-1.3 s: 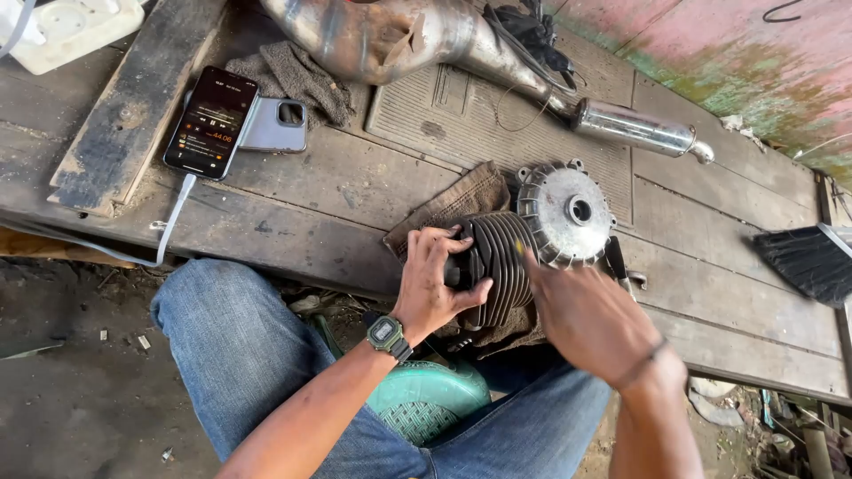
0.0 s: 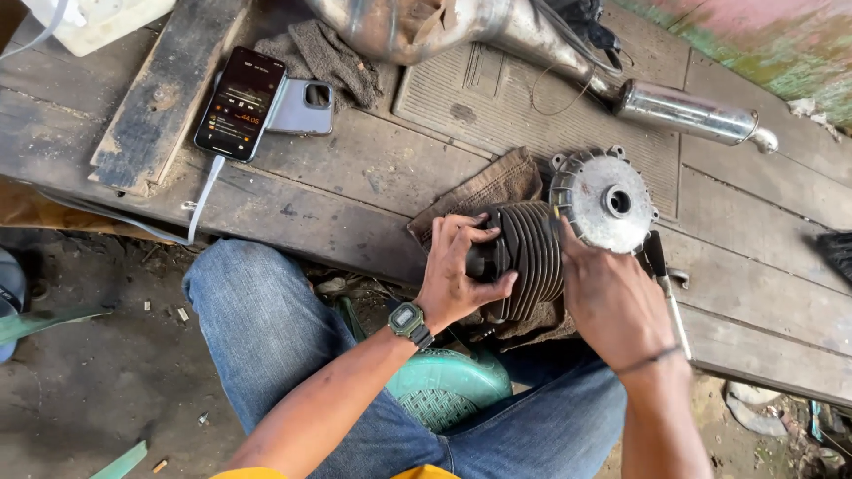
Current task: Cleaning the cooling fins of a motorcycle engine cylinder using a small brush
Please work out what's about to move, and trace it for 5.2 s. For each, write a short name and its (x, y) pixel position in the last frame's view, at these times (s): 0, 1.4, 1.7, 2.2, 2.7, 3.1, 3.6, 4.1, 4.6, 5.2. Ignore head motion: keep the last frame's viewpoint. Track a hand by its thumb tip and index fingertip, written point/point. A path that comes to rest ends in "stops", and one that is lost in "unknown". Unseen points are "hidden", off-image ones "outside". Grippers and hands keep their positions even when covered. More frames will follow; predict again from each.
small yellow-handled brush: (558, 214) (556, 250) (559, 247) (558, 249) (557, 214) (561, 218) (558, 247) (556, 245) (557, 209) (559, 253)
left hand: (518, 275)/(491, 229) (515, 272)/(464, 227) (517, 277)/(495, 238) stops
right hand: (570, 257)/(563, 220) (572, 299)/(563, 255) (576, 292)/(566, 251) (569, 306)/(553, 267) (572, 271)/(557, 228) (574, 274)/(561, 233) (579, 301)/(570, 253) (576, 292)/(564, 254) (574, 265)/(554, 231) (585, 301)/(565, 257)

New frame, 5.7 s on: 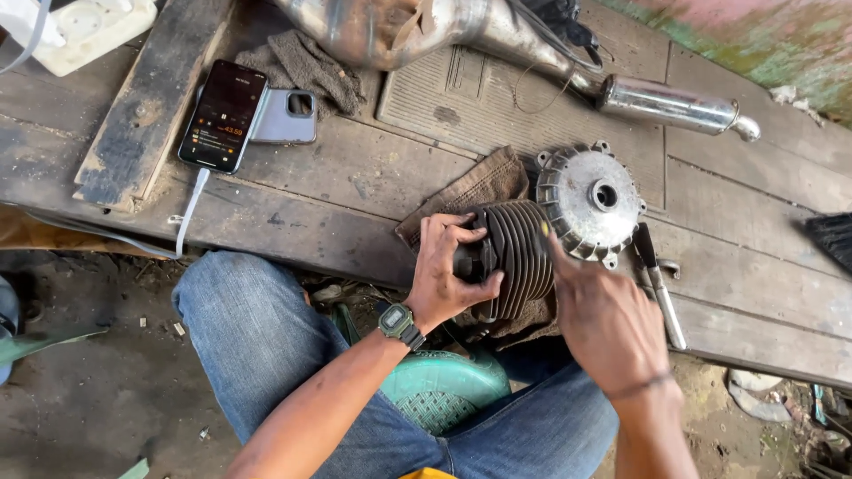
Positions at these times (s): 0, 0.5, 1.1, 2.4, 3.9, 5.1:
small yellow-handled brush: (546, 230) (538, 199) (546, 253) (525, 198) (512, 205) (499, 222)
right hand: (569, 272)/(555, 229) (556, 257)/(536, 218) (568, 266)/(543, 238) (555, 247)/(529, 225) (546, 248)/(528, 240) (553, 265)/(527, 253)

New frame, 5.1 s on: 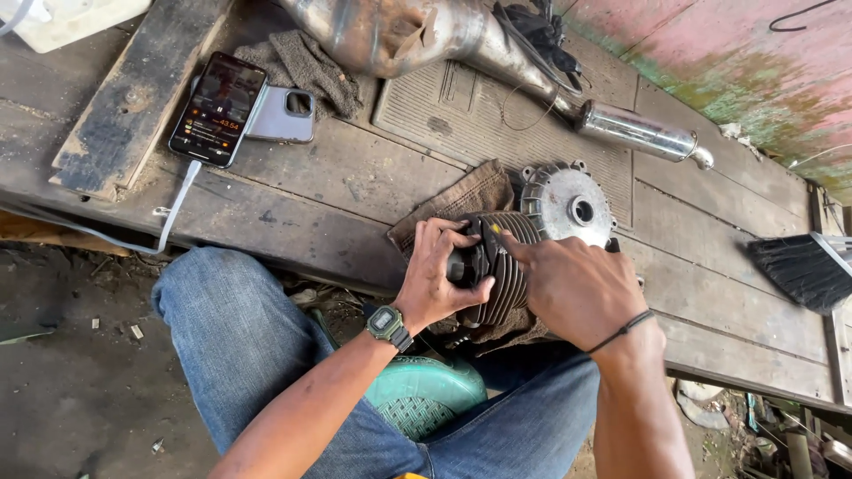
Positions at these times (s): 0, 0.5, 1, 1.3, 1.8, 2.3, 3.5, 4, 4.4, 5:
dark finned engine cylinder: (495, 267) (494, 268) (498, 268) (496, 267) (499, 263) (497, 268) (523, 266) stops
small yellow-handled brush: (497, 229) (501, 208) (502, 221) (496, 202) (543, 223) (552, 250) (567, 321) (575, 310) (565, 278) (562, 273)
left hand: (494, 280)/(477, 244) (494, 279)/(478, 243) (495, 282)/(478, 246) (494, 275)/(478, 245) (487, 270)/(481, 229) (484, 265)/(482, 209) (486, 292)/(537, 230) (513, 300)/(514, 221) (523, 307)/(515, 226) (527, 303)/(502, 231)
right hand: (548, 270)/(520, 260) (539, 263)/(508, 245) (546, 272)/(521, 259) (541, 245)/(513, 226) (549, 234)/(542, 225) (557, 261)/(552, 244) (574, 341)/(561, 303) (578, 338)/(575, 303) (572, 328)/(560, 292) (578, 331)/(557, 288)

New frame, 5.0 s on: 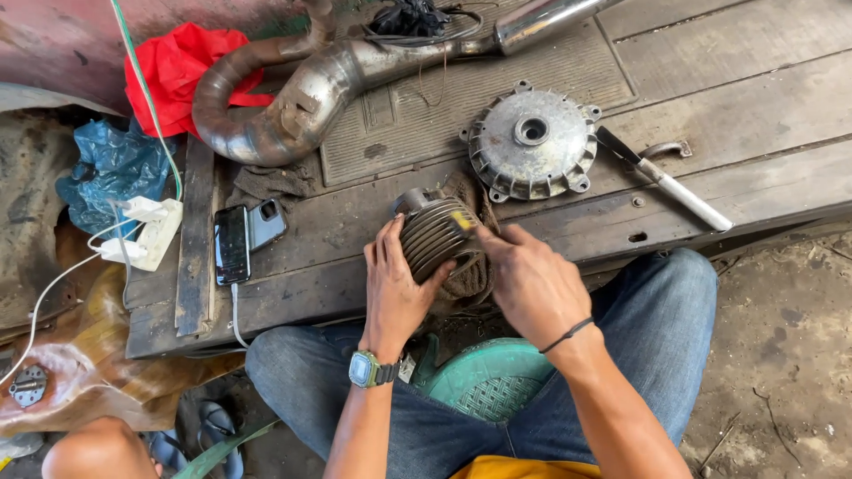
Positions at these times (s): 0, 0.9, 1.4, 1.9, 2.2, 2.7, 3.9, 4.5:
dark finned engine cylinder: (437, 234) (428, 240) stops
small yellow-handled brush: (463, 222) (443, 237) (433, 250) (475, 248) (470, 257) (482, 217) (453, 239) (468, 221)
left hand: (456, 265)/(402, 218) (435, 282)/(385, 239) (444, 285)/(388, 250) (441, 290)/(384, 248) (438, 288)/(366, 253) (440, 294)/(371, 240) (440, 285)/(361, 243) (437, 283)/(359, 243)
right hand: (507, 266)/(475, 236) (491, 288)/(458, 242) (487, 280)/(451, 245) (491, 256)/(486, 247) (489, 263)/(481, 256) (483, 216)/(497, 215) (448, 239)/(463, 234) (463, 225)/(477, 218)

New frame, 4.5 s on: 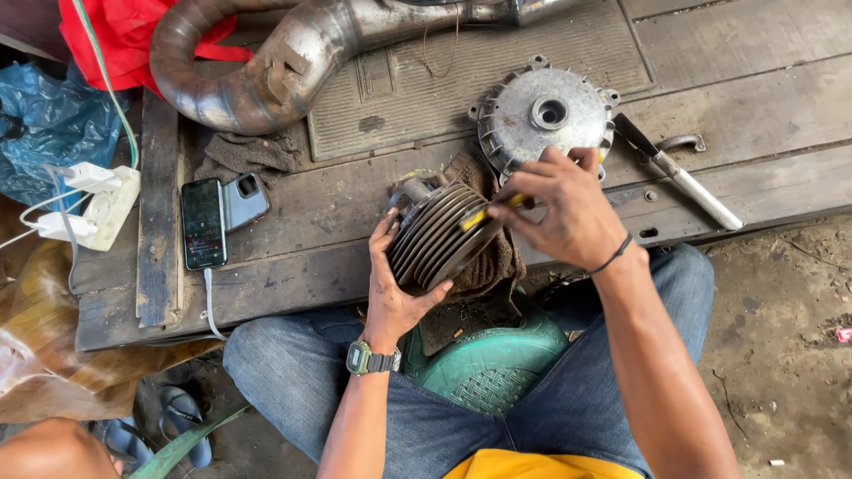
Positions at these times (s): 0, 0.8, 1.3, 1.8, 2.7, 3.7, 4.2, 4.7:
small yellow-handled brush: (493, 210) (496, 204) (476, 215) (463, 230) (500, 207) (498, 205) (474, 221) (451, 247)
right hand: (488, 214)/(502, 207) (495, 201)/(509, 199) (476, 207)/(484, 206) (466, 217)/(476, 213) (499, 210)/(509, 195) (502, 203)/(508, 196) (482, 222)/(490, 209) (453, 247)/(469, 230)

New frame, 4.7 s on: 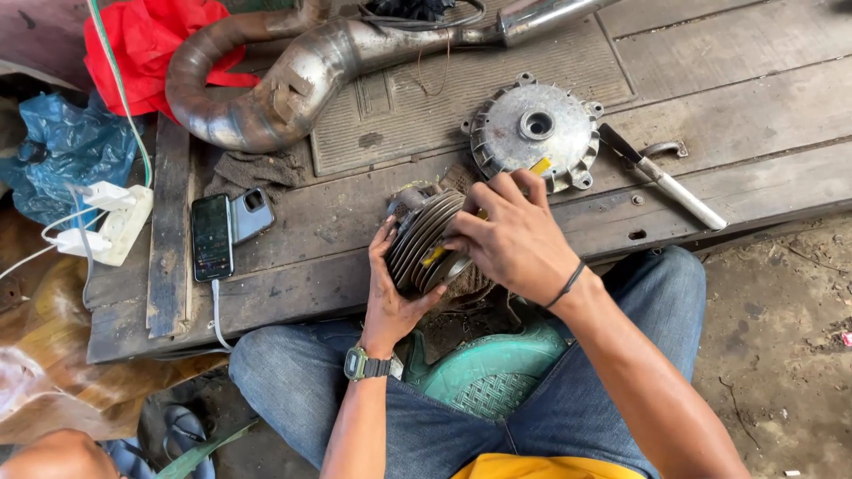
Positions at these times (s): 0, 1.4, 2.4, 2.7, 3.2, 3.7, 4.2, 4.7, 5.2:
small yellow-handled brush: (442, 249) (438, 251) (441, 255) (437, 258) (453, 241) (449, 248) (430, 267) (430, 265) (474, 220)
left hand: (448, 279)/(371, 234) (451, 283)/(373, 233) (450, 281)/(382, 231) (448, 279)/(387, 230) (448, 283)/(386, 233) (447, 281)/(380, 233) (448, 283)/(378, 238) (450, 282)/(392, 235) (448, 284)/(386, 235)
right hand: (444, 249)/(459, 232) (443, 254)/(460, 238) (448, 252)/(467, 231) (445, 252)/(465, 235) (461, 236)/(480, 219) (456, 248)/(477, 224) (433, 260)/(447, 244) (443, 258)/(451, 239) (485, 220)/(497, 204)

